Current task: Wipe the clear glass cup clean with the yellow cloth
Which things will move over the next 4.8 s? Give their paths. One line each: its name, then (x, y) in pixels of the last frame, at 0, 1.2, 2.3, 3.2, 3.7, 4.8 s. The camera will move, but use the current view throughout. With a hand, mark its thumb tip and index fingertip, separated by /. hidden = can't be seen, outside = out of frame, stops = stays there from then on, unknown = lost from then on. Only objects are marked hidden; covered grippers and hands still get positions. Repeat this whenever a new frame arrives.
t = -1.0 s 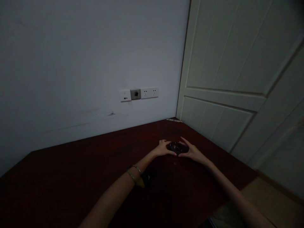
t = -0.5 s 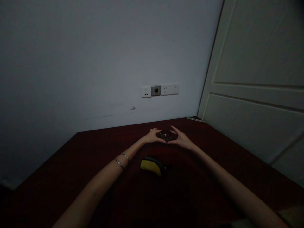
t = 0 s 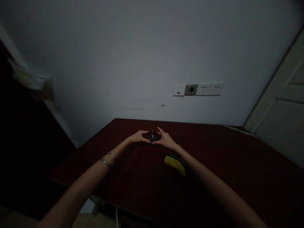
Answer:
clear glass cup: (152, 136) (140, 144) stops
yellow cloth with black trim: (176, 165) (176, 165) (176, 165) (176, 165) (177, 165) (139, 165)
left hand: (150, 143)/(153, 133) (137, 151)/(141, 141) (137, 152)/(139, 139) (171, 169)/(175, 163) (170, 166)/(174, 160) (121, 166)/(132, 163)
right hand: (153, 144)/(157, 126) (140, 153)/(145, 133) (140, 154)/(145, 136) (183, 177)/(178, 164) (184, 165)/(178, 162) (158, 167)/(150, 167)

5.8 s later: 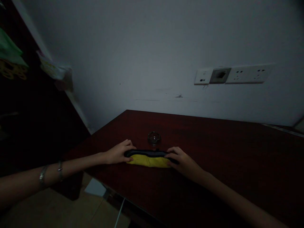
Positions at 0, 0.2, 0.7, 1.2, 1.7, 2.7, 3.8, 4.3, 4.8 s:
yellow cloth with black trim: (150, 160) (150, 160) (152, 158) (151, 162) (150, 159) (149, 161) (150, 157) (156, 149) (155, 143)
left hand: (132, 160)/(137, 151) (132, 160)/(136, 155) (131, 151)/(134, 145) (132, 155)/(128, 155) (133, 149)/(132, 149) (126, 160)/(128, 162) (129, 164)/(139, 159) (137, 146)/(137, 147) (141, 137)/(143, 136)
right hand: (169, 162)/(164, 158) (168, 162)/(163, 155) (170, 156)/(165, 148) (166, 157)/(165, 156) (169, 151)/(167, 150) (173, 169)/(166, 168) (172, 167)/(162, 160) (174, 147)/(171, 149) (168, 136)/(163, 134)

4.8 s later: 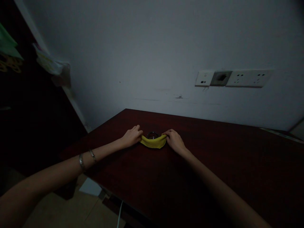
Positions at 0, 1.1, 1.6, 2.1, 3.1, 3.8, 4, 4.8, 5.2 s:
clear glass cup: (153, 136) (157, 136) (194, 142) (198, 146) (193, 147) stops
yellow cloth with black trim: (153, 143) (156, 143) (192, 151) (195, 156) (193, 157) (191, 157) (189, 156) (215, 112) (216, 112)
left hand: (140, 137)/(142, 136) (150, 127)/(155, 128) (185, 130)/(190, 131) (188, 134)/(193, 135) (187, 137)/(191, 138) (181, 130)/(184, 131) (180, 120)/(183, 119) (209, 102)/(208, 105) (210, 108)/(213, 106)
right hand: (167, 136)/(162, 135) (165, 128)/(160, 128) (206, 136)/(197, 133) (209, 139)/(199, 136) (203, 141)/(195, 138) (199, 158)/(198, 150) (199, 161)/(196, 157) (218, 101)/(218, 104) (213, 109)/(213, 99)

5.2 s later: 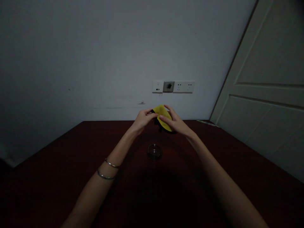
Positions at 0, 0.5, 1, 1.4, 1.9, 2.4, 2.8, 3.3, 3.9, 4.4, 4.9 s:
yellow cloth with black trim: (163, 118) (172, 119) (179, 116) (166, 127) (157, 148) (155, 143) (156, 146) (156, 147) (156, 148) (154, 145) (155, 147)
left hand: (159, 115)/(161, 113) (152, 143)/(154, 131) (156, 165)/(154, 144) (157, 163)/(154, 145) (156, 161)/(153, 144) (156, 161)/(155, 144) (156, 161)/(154, 148) stops
right hand: (160, 116)/(161, 107) (169, 114)/(169, 111) (179, 110)/(178, 111) (167, 129)/(166, 119) (164, 151)/(155, 148) (160, 149)/(156, 155) (160, 147)/(156, 150) (155, 158)/(156, 154) (156, 145)/(157, 148) (165, 146)/(151, 144) (161, 149)/(153, 153)

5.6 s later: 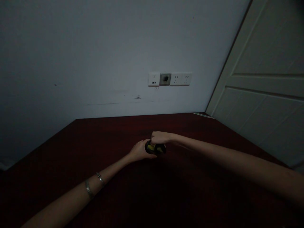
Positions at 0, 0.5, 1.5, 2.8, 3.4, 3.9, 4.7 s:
clear glass cup: (152, 148) (153, 147) (152, 148) (150, 130) (154, 136) (156, 138) (152, 132)
yellow cloth with black trim: (156, 148) (165, 128) (168, 135) (171, 124) (157, 130) (158, 136) (157, 129)
left hand: (155, 157)/(152, 143) (154, 159)/(152, 141) (154, 160)/(152, 143) (144, 123)/(157, 128) (151, 125)/(160, 135) (155, 128)/(161, 141) (150, 123)/(156, 132)
right hand: (153, 145)/(156, 147) (166, 129)/(160, 131) (168, 135)/(165, 128) (174, 127)/(172, 120) (166, 133)/(158, 131) (167, 139)/(158, 143) (163, 136)/(150, 133)

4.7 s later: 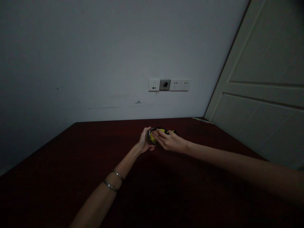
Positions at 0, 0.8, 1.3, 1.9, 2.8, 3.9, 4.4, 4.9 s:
clear glass cup: (152, 137) (150, 135) (148, 134) (153, 142) (150, 135) (149, 142) (152, 149) (152, 142)
yellow cloth with black trim: (157, 134) (152, 136) (155, 132) (156, 140) (150, 137) (153, 137) (155, 144) hidden
left hand: (150, 127)/(156, 137) (147, 128)/(155, 129) (145, 126)/(153, 133) (154, 131)/(156, 142) (147, 127)/(155, 128) (152, 132)/(154, 145) (157, 139)/(156, 150) (153, 132)/(156, 145)
right hand: (163, 141)/(150, 138) (155, 143)/(152, 144) (164, 139)/(154, 131) (161, 146)/(153, 145) (152, 144)/(149, 138) (163, 144)/(152, 144) (161, 148)/(155, 152) unknown

